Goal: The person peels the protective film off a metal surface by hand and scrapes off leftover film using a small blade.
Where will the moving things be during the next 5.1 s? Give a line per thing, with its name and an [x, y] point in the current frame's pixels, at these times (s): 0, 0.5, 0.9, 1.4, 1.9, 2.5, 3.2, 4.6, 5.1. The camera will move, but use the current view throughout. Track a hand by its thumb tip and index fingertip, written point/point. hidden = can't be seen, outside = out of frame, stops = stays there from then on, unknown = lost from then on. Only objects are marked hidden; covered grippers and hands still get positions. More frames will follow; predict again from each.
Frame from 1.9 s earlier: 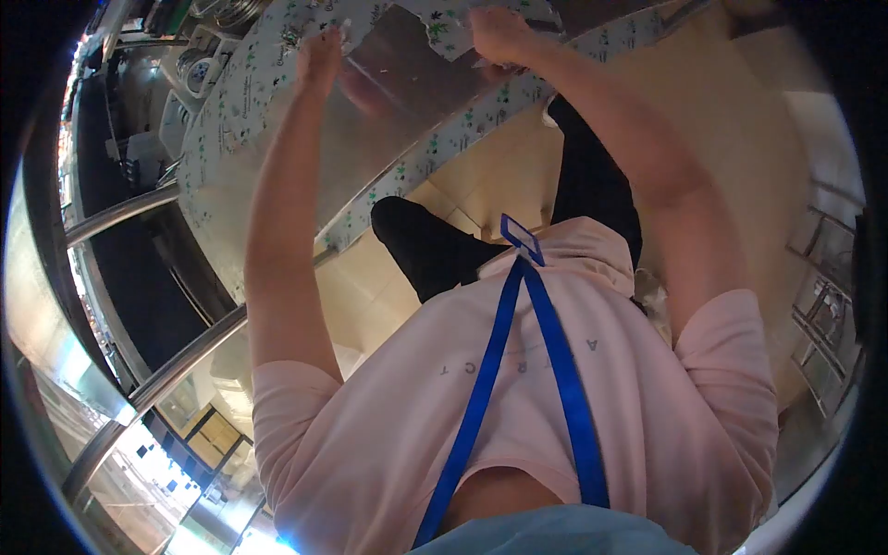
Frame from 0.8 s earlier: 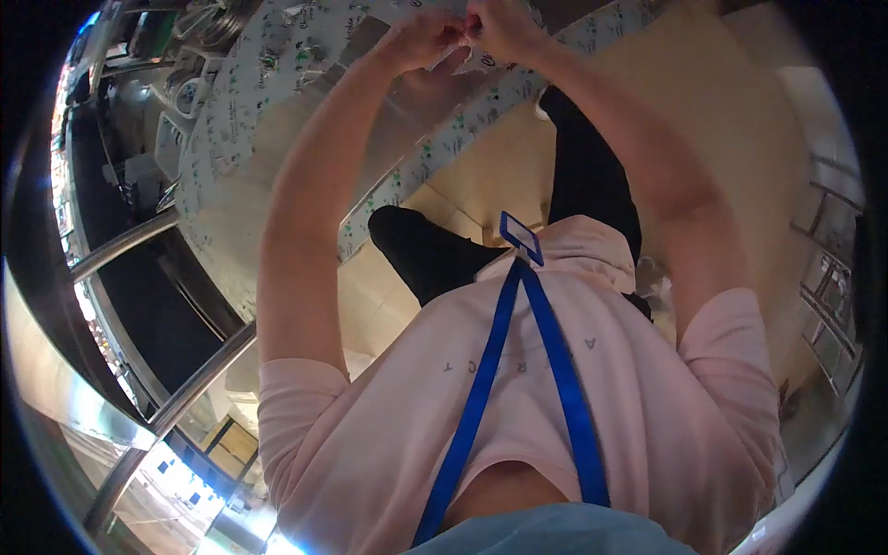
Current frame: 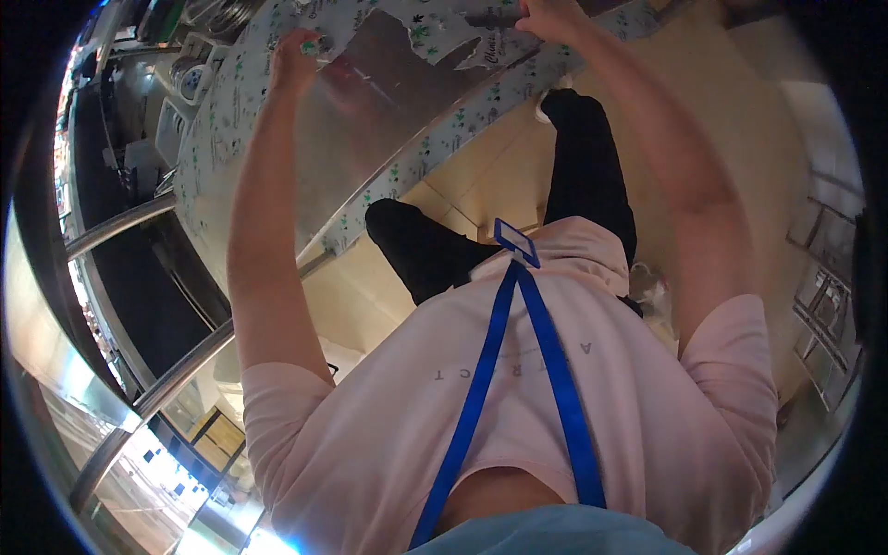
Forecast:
small metal blade: hidden [460, 84] [457, 92] [456, 81] [469, 78] [474, 72] [476, 62] [481, 80] [489, 74]
left hand: [308, 44]/[313, 30] [303, 43]/[300, 37] [307, 36]/[305, 34] [449, 75]/[450, 87] [454, 69]/[459, 77] [457, 59]/[464, 67] [459, 69]/[457, 76] [467, 69]/[471, 77] [471, 58]/[474, 66]
right hand: [510, 13]/[527, 14] [480, 86]/[488, 86] [473, 103]/[476, 113] [476, 93]/[470, 108] [486, 86]/[481, 99] [491, 73]/[488, 81] [495, 71]/[488, 82] [499, 82]/[491, 94] [510, 72]/[502, 79]

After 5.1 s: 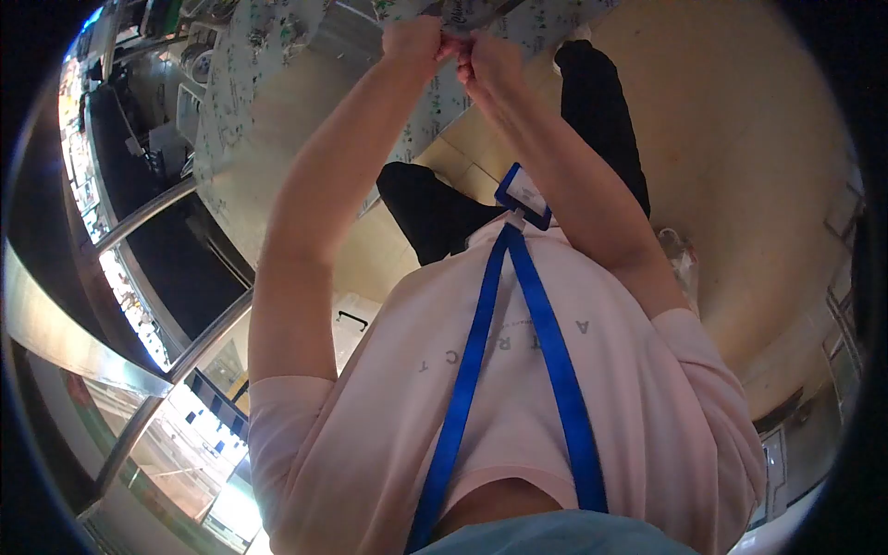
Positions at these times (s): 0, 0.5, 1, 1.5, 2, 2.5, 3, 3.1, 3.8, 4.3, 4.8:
small metal blade: [455, 36] [459, 29] [436, 22] [391, 16] [398, 43] [406, 46] [409, 41] [409, 41] [400, 36] hidden hidden
left hand: [437, 21]/[442, 29] [439, 21]/[445, 27] [383, 18]/[399, 15] [369, 13]/[378, 5] [289, 14]/[284, 10] [385, 44]/[393, 56] [393, 38]/[399, 45] [393, 37]/[399, 46] [387, 55]/[390, 43] [399, 54]/[399, 48] [387, 38]/[392, 29]
right hand: [473, 32]/[463, 41] [474, 26]/[467, 39] [458, 15]/[462, 42] [402, 12]/[417, 34] [418, 37]/[422, 61] [430, 50]/[424, 61] [417, 56]/[420, 49] [423, 56]/[422, 47] [425, 46]/[419, 39] [423, 46]/[422, 39] [414, 24]/[410, 17]

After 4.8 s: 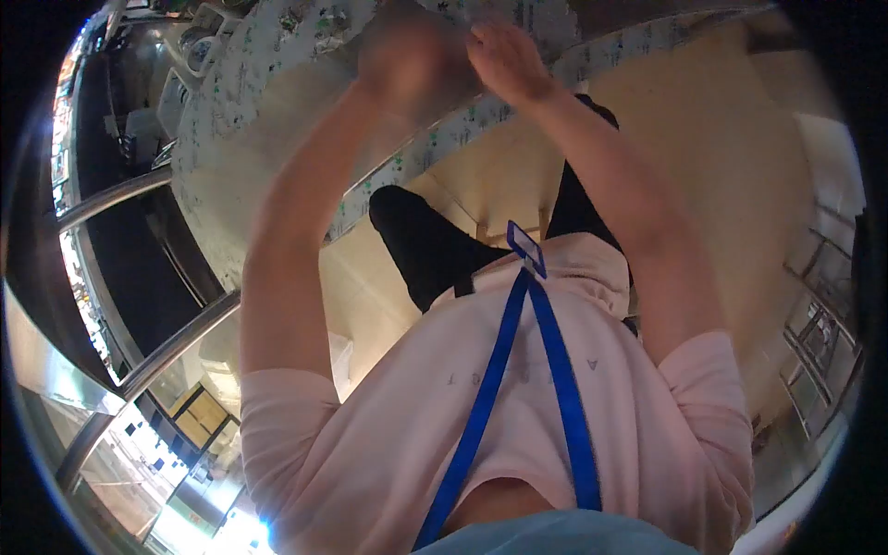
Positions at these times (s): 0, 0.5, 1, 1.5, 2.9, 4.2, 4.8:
left hand: [441, 59]/[447, 51] [435, 72]/[444, 61] [430, 71]/[438, 62] [428, 69]/[437, 63] [435, 40]/[443, 31] [453, 28]/[459, 39] [456, 21]/[463, 24]
right hand: [475, 52]/[474, 44] [474, 68]/[474, 62] [474, 64]/[472, 62] [468, 69]/[469, 64] [457, 42]/[462, 38] [450, 37]/[468, 30] [452, 21]/[477, 18]

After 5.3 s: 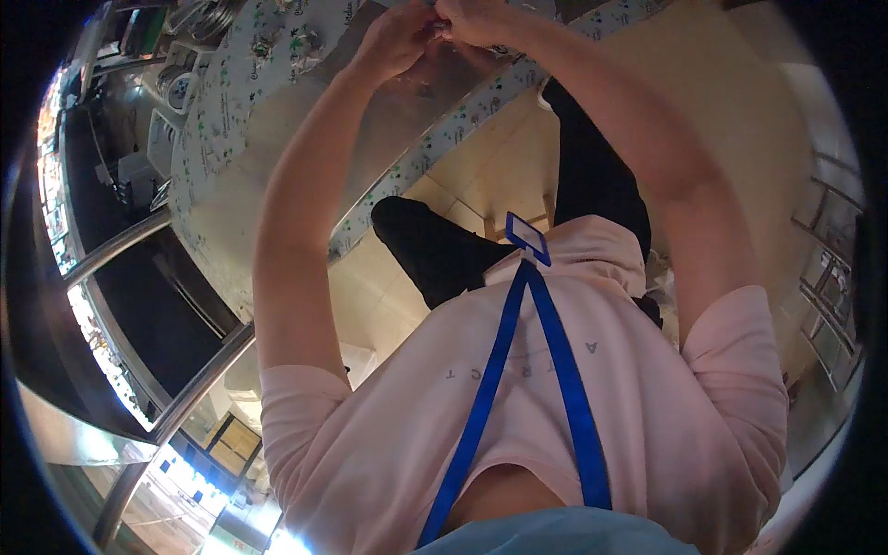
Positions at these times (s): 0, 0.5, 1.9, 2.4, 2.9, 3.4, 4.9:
small metal blade: hidden hidden [488, 24] [449, 58] [435, 59] [422, 54] [422, 46]

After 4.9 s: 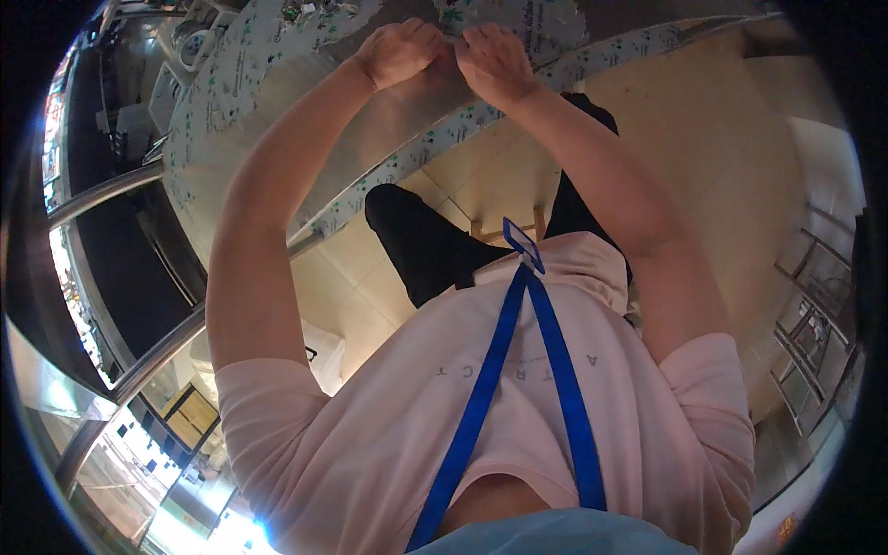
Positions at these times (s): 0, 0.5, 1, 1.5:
small metal blade: [451, 39] [448, 29] [445, 19] hidden
left hand: [422, 51]/[432, 41] [421, 41]/[430, 33] [422, 31]/[428, 23] [395, 77]/[405, 64]
right hand: [463, 53]/[469, 53] [463, 43]/[466, 43] [453, 34]/[459, 34] [452, 23]/[457, 11]

